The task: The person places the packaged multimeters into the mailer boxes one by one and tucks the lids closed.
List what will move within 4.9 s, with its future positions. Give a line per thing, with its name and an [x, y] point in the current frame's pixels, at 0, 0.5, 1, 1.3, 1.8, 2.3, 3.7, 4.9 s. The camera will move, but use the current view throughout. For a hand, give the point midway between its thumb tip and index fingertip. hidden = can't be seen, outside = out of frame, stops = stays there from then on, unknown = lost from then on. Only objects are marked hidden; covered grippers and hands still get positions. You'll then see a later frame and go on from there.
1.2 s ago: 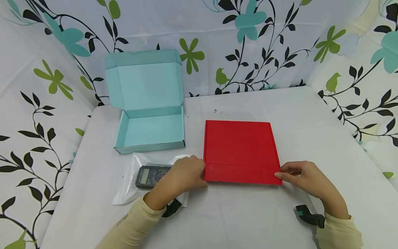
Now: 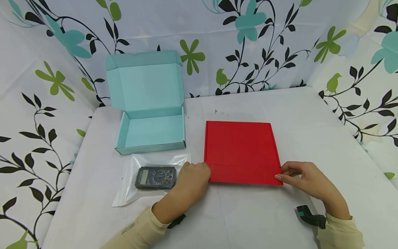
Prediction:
left hand: [198, 177] [204, 181] [201, 177] [199, 177] [201, 177] [203, 166] [212, 160] [211, 157]
right hand: [273, 176] [273, 176] [273, 175] [273, 175] [274, 176] [272, 169] [261, 158] [262, 157]

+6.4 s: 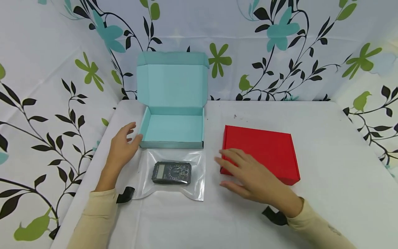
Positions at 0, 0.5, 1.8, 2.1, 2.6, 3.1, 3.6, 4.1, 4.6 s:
light blue mailer box: [173, 111] [173, 111] [173, 117] [172, 120] [171, 122] [172, 126] [174, 133] [176, 136] [177, 136]
multimeter in clear plastic bag: [172, 173] [172, 173] [177, 183] [177, 186] [176, 189] [177, 176] [181, 164] [180, 156] [180, 149]
left hand: [136, 128] [136, 130] [137, 141] [136, 145] [137, 148] [138, 153] [139, 161] stops
right hand: [215, 172] [164, 180] [172, 187] [171, 192] [169, 193] [171, 180] [175, 168] [175, 159] [174, 152]

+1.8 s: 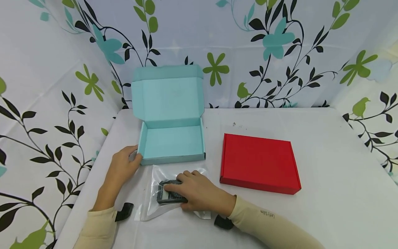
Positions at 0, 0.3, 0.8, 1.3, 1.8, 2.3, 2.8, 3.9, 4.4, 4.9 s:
light blue mailer box: [171, 125] [170, 128] [169, 130] [170, 134] [172, 141] [174, 144] stops
multimeter in clear plastic bag: [176, 192] [175, 195] [174, 198] [175, 186] [178, 173] [178, 165] [178, 158] [177, 158] [178, 161] [178, 161]
left hand: [136, 150] [135, 154] [136, 156] [136, 161] [137, 170] stops
right hand: [171, 197] [169, 201] [167, 203] [169, 190] [173, 177] [172, 168] [172, 161] [171, 161] [172, 163] [173, 165]

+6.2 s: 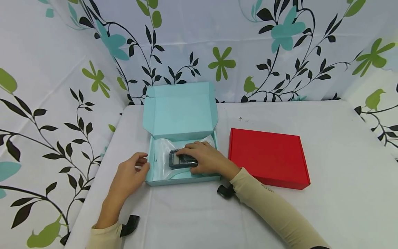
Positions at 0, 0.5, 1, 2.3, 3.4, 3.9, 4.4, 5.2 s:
light blue mailer box: [182, 141] [182, 140] [182, 137] [179, 139] [180, 150] [180, 152] [180, 155] [180, 157]
left hand: [145, 158] [143, 123] [143, 122] [134, 123] [135, 129] [137, 127] [138, 134] [129, 142]
right hand: [181, 162] [199, 120] [213, 112] [210, 113] [208, 121] [208, 125] [208, 132] [208, 140]

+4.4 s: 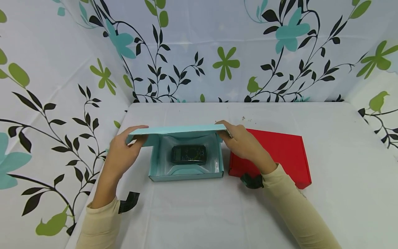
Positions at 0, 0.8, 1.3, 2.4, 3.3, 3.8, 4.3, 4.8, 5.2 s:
left hand: [143, 130] [135, 137] [136, 141] [138, 152] [142, 159] [143, 164] [146, 166] [147, 168] [148, 169]
right hand: [212, 130] [212, 138] [218, 137] [220, 154] [220, 160] [223, 165] [223, 168] [221, 172] [221, 173]

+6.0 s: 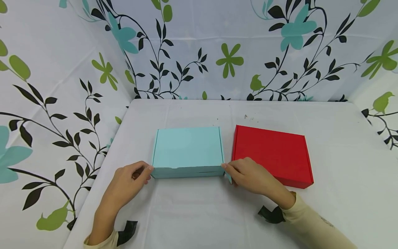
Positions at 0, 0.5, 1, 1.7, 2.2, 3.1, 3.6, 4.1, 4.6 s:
left hand: [151, 169] [150, 175] [150, 179] [151, 178] [152, 177] [153, 179] [152, 172] [157, 170] [158, 167]
right hand: [224, 176] [221, 180] [220, 182] [219, 181] [219, 182] [220, 180] [219, 174] [215, 166] [215, 164]

